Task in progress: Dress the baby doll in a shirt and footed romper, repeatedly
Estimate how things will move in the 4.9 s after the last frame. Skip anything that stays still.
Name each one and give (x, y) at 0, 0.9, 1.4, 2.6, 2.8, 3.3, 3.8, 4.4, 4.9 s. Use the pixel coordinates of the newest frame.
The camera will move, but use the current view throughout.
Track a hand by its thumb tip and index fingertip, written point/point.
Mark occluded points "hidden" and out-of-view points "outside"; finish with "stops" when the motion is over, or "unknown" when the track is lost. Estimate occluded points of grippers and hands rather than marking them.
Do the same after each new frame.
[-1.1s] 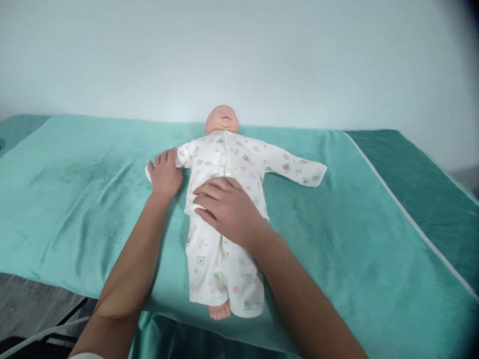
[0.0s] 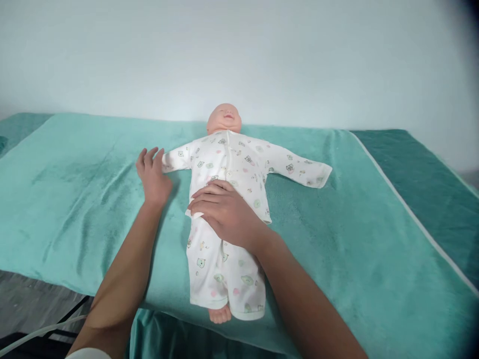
white printed baby pants: (226, 269) (226, 269) (226, 269) (226, 269) (226, 269) (226, 269) (226, 269) (226, 261) (233, 277)
left hand: (162, 172)/(163, 149) (178, 164)/(178, 151) (178, 165)/(179, 151) (178, 165)/(177, 151) (178, 165)/(178, 151) (168, 167)/(167, 156) (202, 296)/(201, 279) (207, 296)/(207, 287) (188, 301)/(192, 306)
right hand: (205, 209)/(192, 219) (258, 155)/(255, 142) (311, 174)/(322, 168) (227, 139)/(219, 139) (225, 136)/(216, 140) (240, 188)/(240, 158) (228, 306)/(224, 284) (222, 309)/(217, 312) (247, 304)/(245, 292)

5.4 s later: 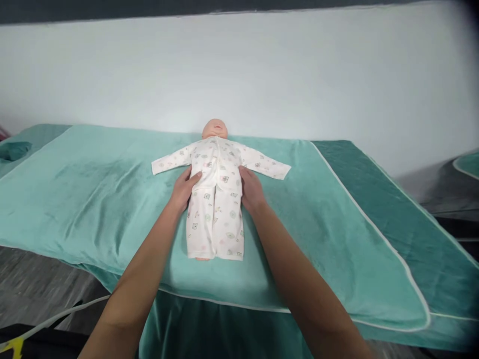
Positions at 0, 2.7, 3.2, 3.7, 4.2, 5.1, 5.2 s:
white romper with teal print: hidden (44, 265) (185, 202) (217, 174) (307, 164) (318, 204) (318, 204)
left hand: (202, 172)/(201, 162) (52, 277)/(11, 275) (171, 204)/(156, 181) (214, 191)/(199, 170) (194, 192)/(194, 179) (217, 137)/(225, 133) (217, 139)/(225, 135)
right hand: (239, 166)/(236, 164) (276, 191)/(279, 187) (290, 189)/(286, 185) (217, 211)/(231, 157) (298, 184)/(313, 164) (227, 140)/(223, 136) (226, 141)/(223, 137)

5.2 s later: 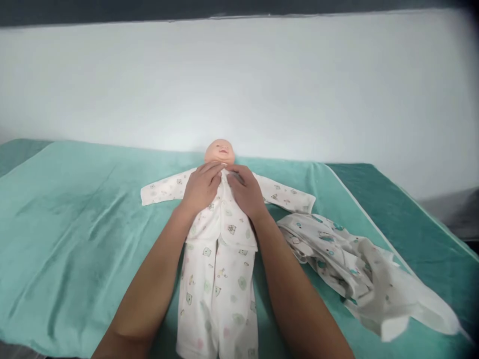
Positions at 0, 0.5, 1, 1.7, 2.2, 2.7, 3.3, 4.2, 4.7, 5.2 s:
white printed baby shirt: (224, 212) (224, 212) (224, 212) (224, 212) (222, 208) (222, 209) (223, 210) (221, 213) (233, 211) (253, 205)
left hand: (218, 173)/(228, 167) (217, 173)/(222, 165) (217, 174)/(224, 165) (217, 172)/(225, 165) (217, 173)/(226, 165) (218, 173)/(228, 169) (222, 180)/(224, 184) (224, 205)/(221, 206) (209, 179)/(198, 181) (168, 178)/(178, 171)
right hand: (229, 175)/(225, 170) (226, 172)/(223, 165) (227, 168)/(223, 166) (228, 167)/(221, 165) (227, 169)/(225, 169) (232, 165)/(234, 166) (228, 165)/(228, 173) (222, 166)/(226, 184) (242, 155)/(238, 176) (257, 168)/(258, 170)

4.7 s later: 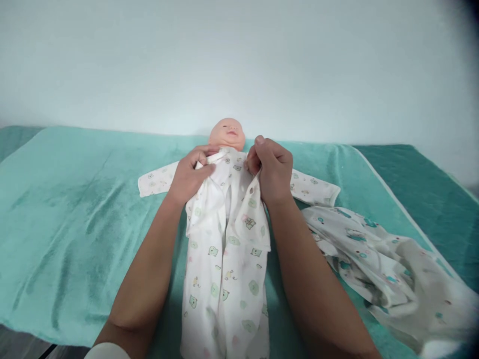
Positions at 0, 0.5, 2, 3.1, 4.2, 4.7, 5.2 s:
white printed baby shirt: (247, 211) (270, 200) (269, 210) (185, 206) (184, 201) (183, 197) (179, 199)
baby doll: (227, 207) (227, 207) (227, 207) (227, 207) (231, 209) (237, 207) (230, 207)
left hand: (213, 167)/(201, 170) (167, 166)/(178, 158) (191, 174)/(209, 155) (187, 173)/(189, 163) (186, 172)/(186, 161) (169, 174)/(168, 156) (152, 171)/(147, 161)
right hand: (257, 135)/(250, 163) (271, 153)/(272, 154) (257, 170)/(247, 157) (208, 162)/(200, 155) (201, 169)/(193, 166) (213, 154)/(200, 150) (197, 165)/(190, 164)

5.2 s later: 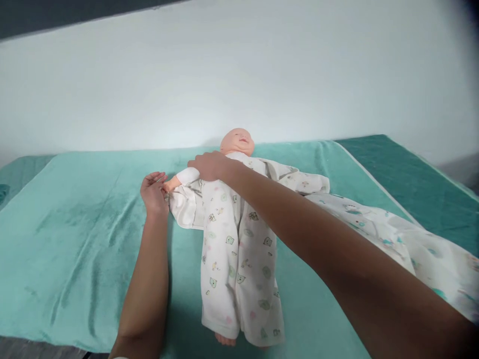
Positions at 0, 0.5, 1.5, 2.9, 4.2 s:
white printed baby shirt: (189, 205) (193, 207) (273, 204) (275, 196) (289, 209)
baby doll: (236, 206) (240, 203) (240, 203) (222, 195) (222, 198)
left hand: (163, 184)/(158, 175) (188, 179)/(181, 176) (180, 187)/(185, 167) (248, 162)/(253, 156) (206, 176)/(202, 164)
right hand: (202, 174)/(195, 173) (265, 166)/(258, 157) (276, 167)/(278, 161) (295, 173)/(288, 169) (260, 170)/(260, 162)

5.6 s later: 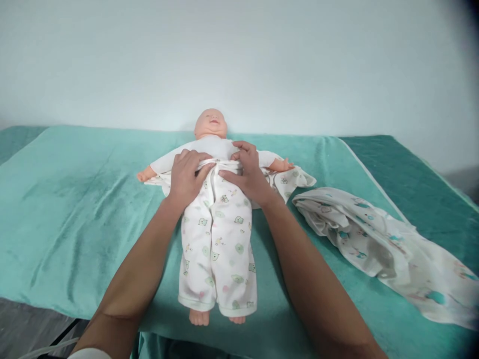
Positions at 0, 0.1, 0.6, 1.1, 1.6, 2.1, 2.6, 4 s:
white printed baby pants: (217, 239) (217, 238) (218, 233) (218, 235) (217, 235) (217, 240) (216, 237) (220, 266)
left hand: (212, 163)/(211, 161) (212, 165)/(208, 164) (196, 174)/(190, 182) (198, 198)/(184, 198) (190, 197)/(185, 200) (193, 218)/(179, 227) (195, 243)/(186, 228) (199, 324)/(199, 299)
right hand: (220, 172)/(229, 165) (221, 171)/(233, 171) (228, 175)/(251, 185) (228, 208)/(240, 203) (234, 202)/(246, 206) (225, 230)/(244, 234) (228, 257)/(234, 235) (232, 349)/(234, 331)

